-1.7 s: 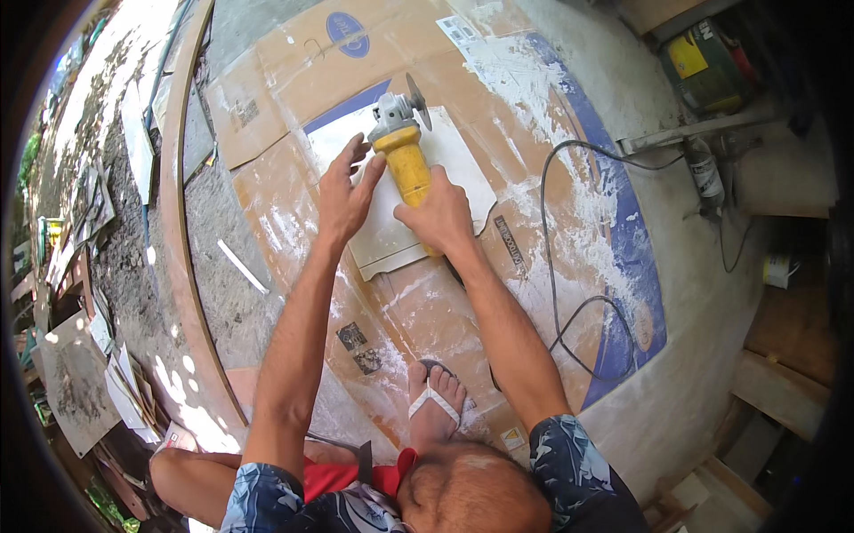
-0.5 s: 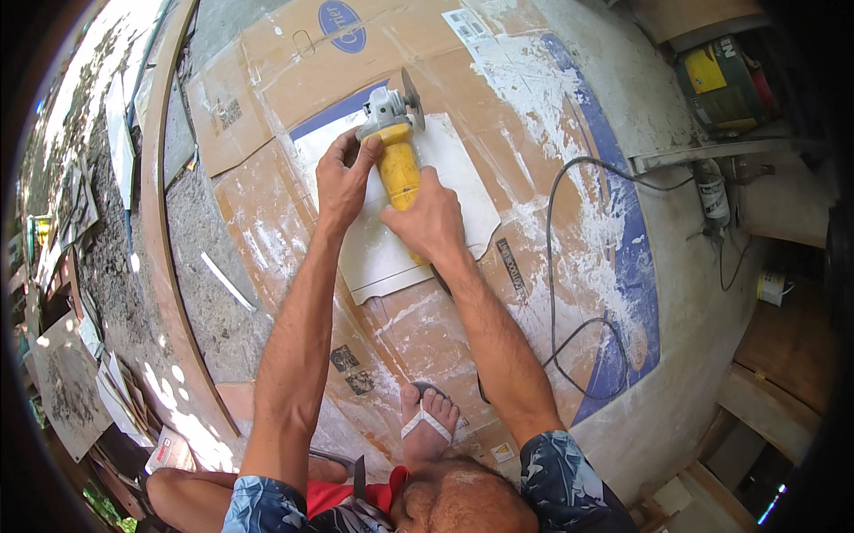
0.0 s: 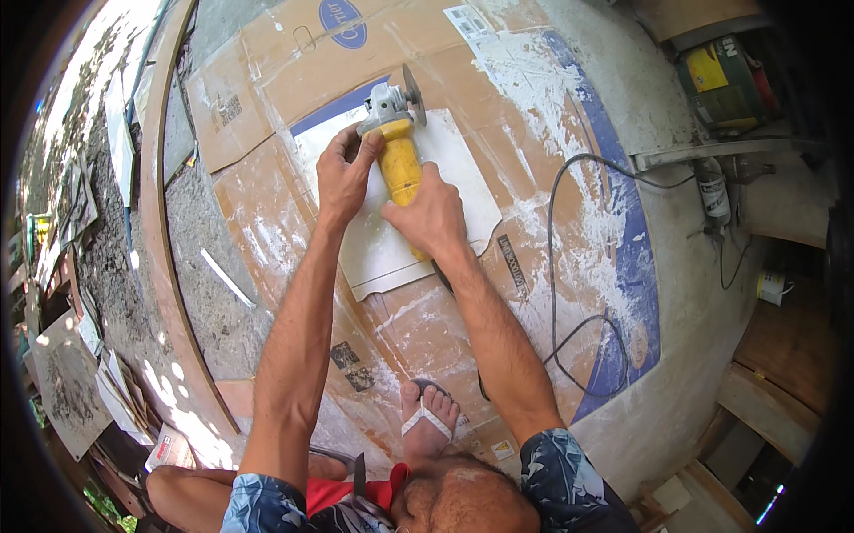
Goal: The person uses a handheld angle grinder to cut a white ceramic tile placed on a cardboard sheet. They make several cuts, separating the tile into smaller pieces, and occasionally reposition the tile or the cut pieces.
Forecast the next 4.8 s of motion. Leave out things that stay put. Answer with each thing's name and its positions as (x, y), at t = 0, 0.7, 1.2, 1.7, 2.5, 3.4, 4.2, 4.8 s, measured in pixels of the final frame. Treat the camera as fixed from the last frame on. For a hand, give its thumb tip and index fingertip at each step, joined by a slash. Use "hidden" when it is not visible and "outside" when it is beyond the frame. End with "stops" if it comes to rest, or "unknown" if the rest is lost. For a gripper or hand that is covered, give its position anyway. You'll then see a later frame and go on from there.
yellow angle grinder: (399, 159) (400, 158) (400, 160) (402, 164) (404, 171) (408, 179) (411, 186) (414, 191)
left hand: (378, 132)/(367, 126) (379, 133)/(366, 128) (380, 135)/(366, 130) (381, 137)/(368, 131) (384, 143)/(370, 135) (387, 153)/(373, 143) (390, 160)/(373, 148) (391, 167)/(372, 153)
right hand: (387, 208)/(421, 187) (389, 208)/(421, 188) (389, 210)/(421, 190) (391, 213)/(423, 193) (393, 219)/(425, 198) (398, 229)/(429, 206) (402, 236)/(433, 213) (405, 243)/(435, 219)

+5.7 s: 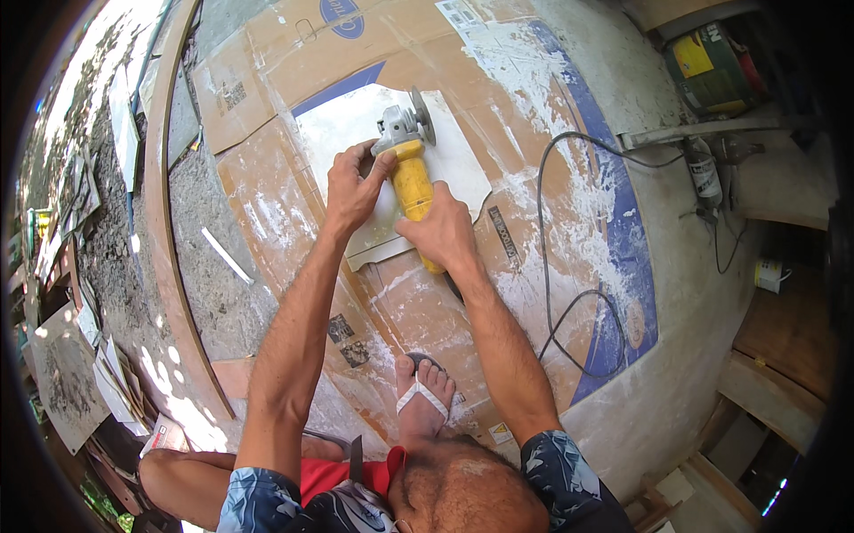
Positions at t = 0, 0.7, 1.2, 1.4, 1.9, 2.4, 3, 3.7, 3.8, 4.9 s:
yellow angle grinder: (410, 177) (413, 184) (415, 188) (416, 190) (418, 194) (419, 198) (421, 205) (424, 216) (424, 217) (428, 222)
left hand: (391, 154)/(374, 143) (392, 162)/(373, 148) (395, 167)/(375, 152) (398, 169)/(379, 155) (399, 173)/(381, 159) (402, 178)/(382, 163) (403, 184)/(383, 168) (408, 196)/(388, 178) (408, 196)/(387, 178) (411, 203)/(392, 184)

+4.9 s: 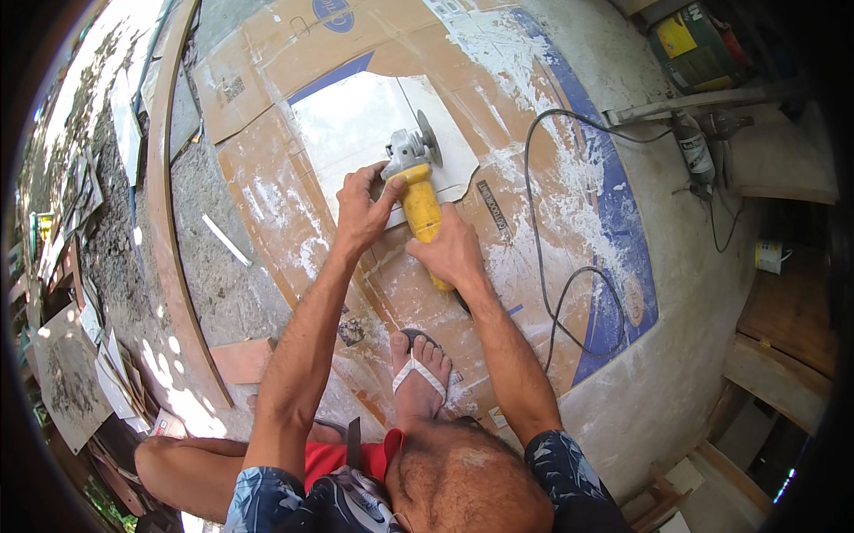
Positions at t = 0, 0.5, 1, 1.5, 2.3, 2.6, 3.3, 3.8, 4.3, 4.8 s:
yellow angle grinder: (419, 199) (421, 204) (424, 208) (426, 213) (428, 220) (431, 223) (433, 230) (435, 237) (442, 249) (498, 262)
left hand: (402, 180)/(383, 165) (404, 185)/(385, 170) (406, 189)/(387, 172) (409, 194)/(390, 176) (412, 201)/(394, 184) (413, 203)/(396, 186) (417, 212)/(398, 192) (418, 219)/(398, 195) (427, 237)/(408, 209) (386, 225)/(332, 195)
right hand: (412, 244)/(438, 221) (416, 249)/(439, 228) (417, 253)/(442, 229) (419, 258)/(444, 233) (422, 265)/(448, 240) (423, 267)/(448, 243) (427, 274)/(452, 250) (430, 279)/(454, 255) (438, 292)/(460, 265) (474, 305)/(497, 286)

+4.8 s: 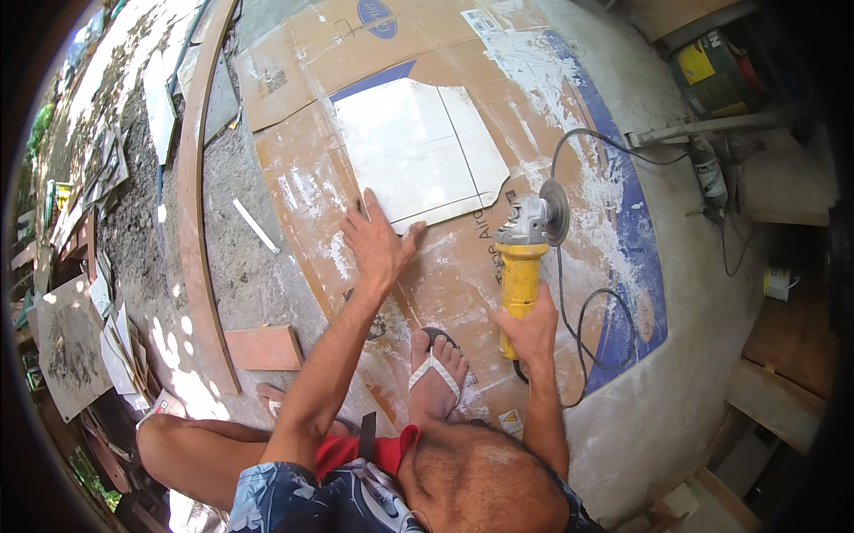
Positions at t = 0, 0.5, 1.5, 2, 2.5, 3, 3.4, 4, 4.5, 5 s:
yellow angle grinder: (522, 270) (574, 285) (580, 290) (595, 292) (568, 293) (478, 239) (371, 175) stops
large white ceramic tile: (412, 152) (412, 152) (378, 160) (363, 172) (398, 169) (417, 174) stops
narrow white tile strip: (438, 216) (464, 230) (559, 171) stops
left hand: (417, 228)/(367, 194) (449, 262)/(436, 242) (427, 234)/(432, 210) (508, 155)/(473, 108) (421, 135)/(383, 113) (357, 182)/(339, 163) (354, 166)/(354, 167) stops
right hand: (496, 310)/(519, 293) (537, 317)/(559, 299) (544, 323)/(567, 297) (556, 323)/(577, 300) (533, 325)/(553, 303) (460, 282)/(480, 258) (370, 223)/(394, 199) stops

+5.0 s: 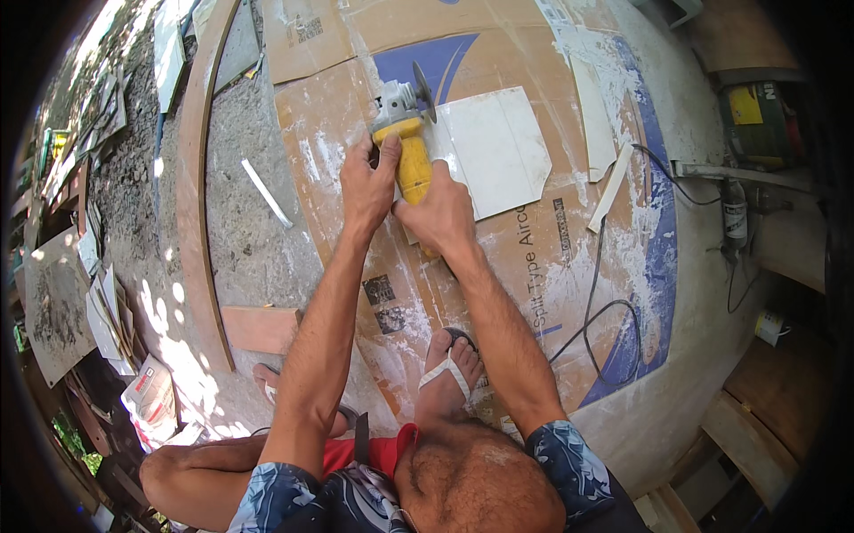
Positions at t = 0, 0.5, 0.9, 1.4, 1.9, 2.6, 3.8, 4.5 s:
yellow angle grinder: (410, 155) (411, 155) (410, 154) (412, 156) (413, 157) (415, 161) (420, 175) (423, 183)
left hand: (394, 136)/(390, 138) (396, 135)/(390, 139) (395, 133)/(388, 141) (395, 134)/(387, 143) (396, 137)/(386, 144) (398, 141)/(386, 150) (403, 156)/(393, 160) (406, 165)/(395, 169)
right hand: (403, 204)/(431, 182) (402, 204)/(431, 183) (402, 203)/(430, 181) (403, 205)/(432, 182) (404, 206)/(432, 185) (406, 211)/(435, 189) (411, 224)/(439, 203) (415, 233)/(442, 210)

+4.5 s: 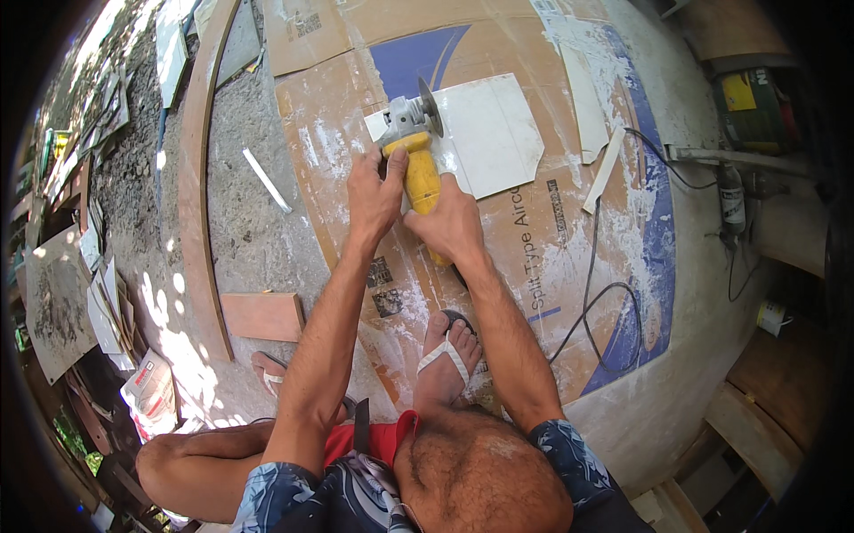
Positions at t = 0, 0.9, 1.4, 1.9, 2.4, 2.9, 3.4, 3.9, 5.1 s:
yellow angle grinder: (419, 168) (424, 179) (426, 185) (428, 191) (431, 196) (431, 202) (435, 208) (437, 215) (442, 227)
left hand: (402, 149)/(391, 155) (406, 162)/(396, 162) (409, 167)/(397, 168) (411, 173)/(397, 168) (413, 179)/(397, 174) (417, 184)/(398, 178) (417, 190)/(399, 178) (420, 197)/(401, 182) (425, 210)/(403, 192)
right hand: (411, 216)/(438, 194) (415, 226)/(443, 205) (417, 231)/(445, 209) (418, 237)/(447, 214) (420, 243)/(448, 220) (423, 247)/(449, 222) (424, 253)/(451, 228) (427, 258)/(453, 232) (433, 271)/(459, 246)

